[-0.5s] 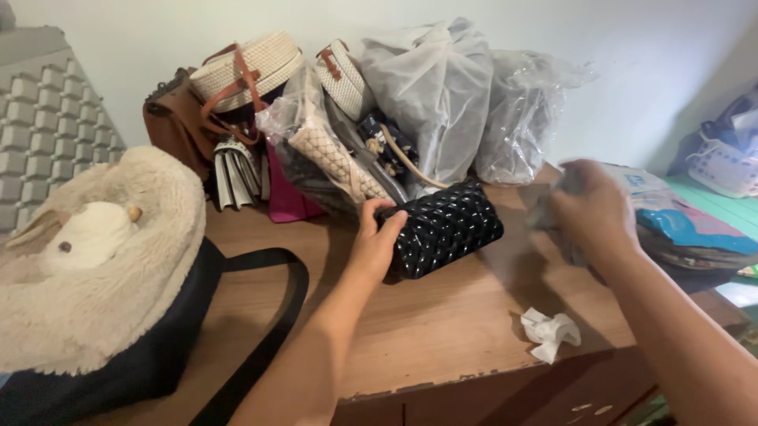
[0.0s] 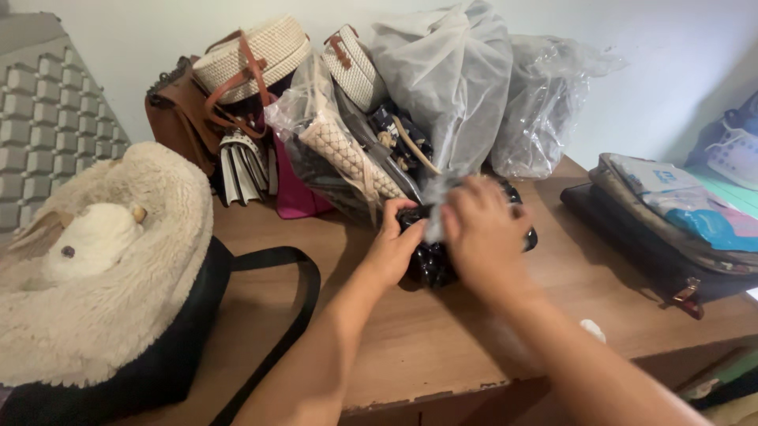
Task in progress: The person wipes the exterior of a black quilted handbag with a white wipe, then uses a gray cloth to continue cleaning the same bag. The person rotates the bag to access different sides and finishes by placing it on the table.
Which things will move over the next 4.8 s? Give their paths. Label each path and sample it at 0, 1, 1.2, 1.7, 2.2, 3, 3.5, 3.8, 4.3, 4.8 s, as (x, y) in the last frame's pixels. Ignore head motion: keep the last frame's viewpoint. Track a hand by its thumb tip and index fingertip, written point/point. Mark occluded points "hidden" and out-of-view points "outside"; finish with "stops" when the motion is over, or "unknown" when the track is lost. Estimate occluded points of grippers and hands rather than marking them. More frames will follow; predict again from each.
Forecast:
black quilted handbag: (436, 254) (474, 226) (494, 223) (476, 224) (475, 227) (482, 221) (475, 225) (463, 235) (462, 238) (455, 234)
gray cloth: (438, 204) (426, 235) (417, 210) (433, 239) (435, 248) (423, 232) (450, 252) (527, 217) (519, 209) (477, 243)
left hand: (424, 225)/(414, 207) (404, 212)/(404, 211) (400, 214)/(408, 214) (391, 209)/(412, 212) (392, 207)/(414, 213) (391, 206)/(409, 206) (393, 206)/(412, 212) (418, 213)/(412, 208) (435, 228)/(417, 209) (432, 226)/(415, 208)
right hand: (448, 213)/(455, 198) (427, 269)/(429, 248) (413, 233)/(416, 217) (439, 268)/(426, 246) (444, 288)/(428, 259) (438, 266)/(419, 245) (472, 295)/(447, 271) (532, 216)/(534, 199) (511, 225)/(524, 208) (480, 268)/(489, 249)

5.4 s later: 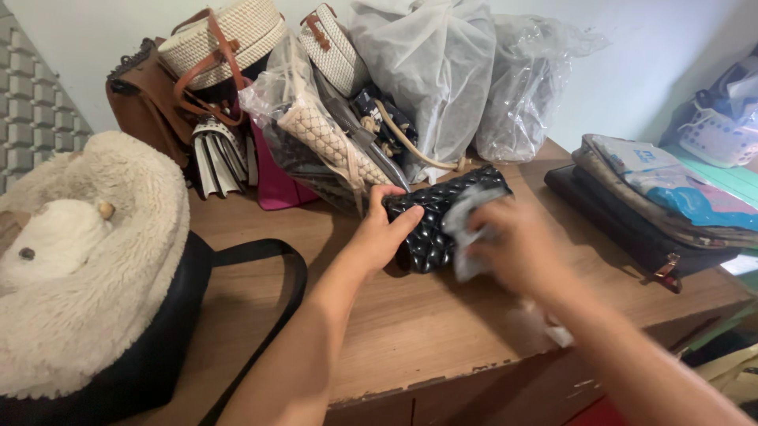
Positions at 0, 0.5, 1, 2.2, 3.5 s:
gray cloth: (465, 225) (441, 225) (443, 226) (520, 222) (474, 224)
right hand: (470, 253)/(474, 230) (449, 259)/(453, 239) (449, 254)/(454, 236) (517, 234)/(519, 218) (479, 242)/(474, 225)

